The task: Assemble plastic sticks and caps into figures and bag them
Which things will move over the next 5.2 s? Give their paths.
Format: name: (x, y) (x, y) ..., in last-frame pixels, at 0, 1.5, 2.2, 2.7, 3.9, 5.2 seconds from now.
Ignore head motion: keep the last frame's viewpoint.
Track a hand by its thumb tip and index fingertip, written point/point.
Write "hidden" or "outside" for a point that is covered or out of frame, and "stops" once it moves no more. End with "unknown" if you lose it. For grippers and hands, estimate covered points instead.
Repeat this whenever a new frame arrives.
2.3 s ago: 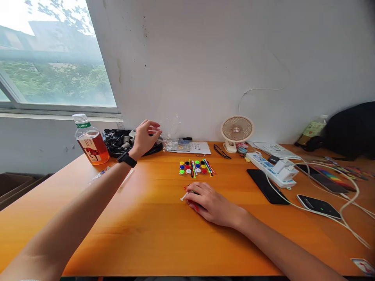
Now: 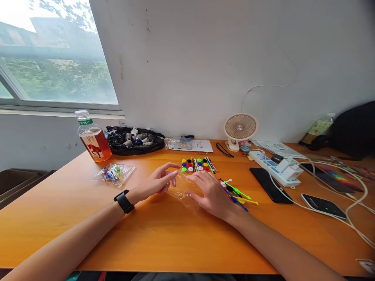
clear plastic bag: (183, 191) (180, 167) (183, 186) (185, 194) (181, 187) (192, 206)
white stick-and-cap figure: (225, 183) (225, 183) (225, 183) (225, 183) (225, 183) (207, 165)
left hand: (178, 171)/(181, 169) (163, 156)/(160, 161) (169, 166)/(182, 172) (178, 216)/(189, 180) (175, 197)/(184, 174) (188, 202)/(201, 189)
right hand: (189, 191)/(186, 180) (199, 173)/(198, 169) (197, 207)/(181, 175) (184, 223)/(173, 203) (194, 198)/(196, 201) (212, 167)/(207, 168)

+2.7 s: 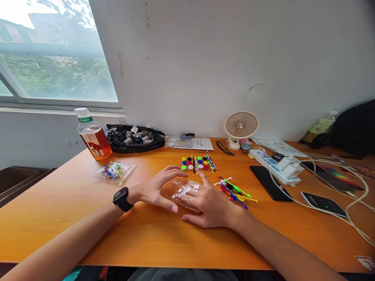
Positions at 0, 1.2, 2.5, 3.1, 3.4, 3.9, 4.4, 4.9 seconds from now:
clear plastic bag: (185, 192) (181, 184) (192, 204) (182, 175) (183, 177) (184, 179) stops
white stick-and-cap figure: (223, 182) (223, 182) (207, 163) (199, 165) hidden hidden hidden hidden
red stick-and-cap figure: (225, 190) (225, 190) (225, 190) (225, 190) (225, 190) (223, 187) (214, 166) (190, 175)
left hand: (178, 213)/(189, 177) (176, 195)/(184, 172) (188, 199)/(201, 186) (181, 182)/(180, 161) (181, 183)/(181, 162) (181, 188)/(184, 167) stops
right hand: (184, 220)/(173, 201) (194, 196)/(196, 199) (212, 164)/(207, 166) (212, 160)/(211, 159) (206, 165)/(204, 165) (214, 179)/(216, 180) (217, 157)/(215, 156) (200, 175)/(198, 175)

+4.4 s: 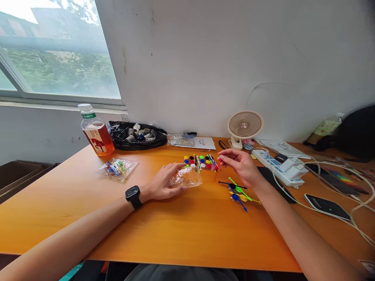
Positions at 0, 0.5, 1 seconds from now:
clear plastic bag: (187, 178) (188, 178) (190, 191)
red stick-and-cap figure: (218, 165) (193, 174) hidden
left hand: (186, 189)/(188, 166) (186, 187)/(189, 167) (191, 202)/(197, 178)
right hand: (221, 157)/(219, 155) (203, 173)/(201, 173) (195, 186)/(190, 188)

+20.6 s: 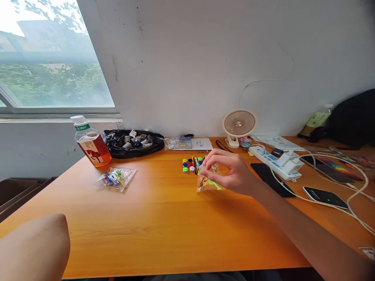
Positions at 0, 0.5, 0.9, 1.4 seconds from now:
clear plastic bag: (208, 180) (198, 174) (191, 169) (190, 195)
bunch of colorful stick-and-cap figures: (209, 183) (199, 178) (191, 171) (189, 199)
right hand: (203, 171)/(207, 174) (200, 165)/(198, 163) (197, 156)/(192, 156) (196, 164)/(193, 159)

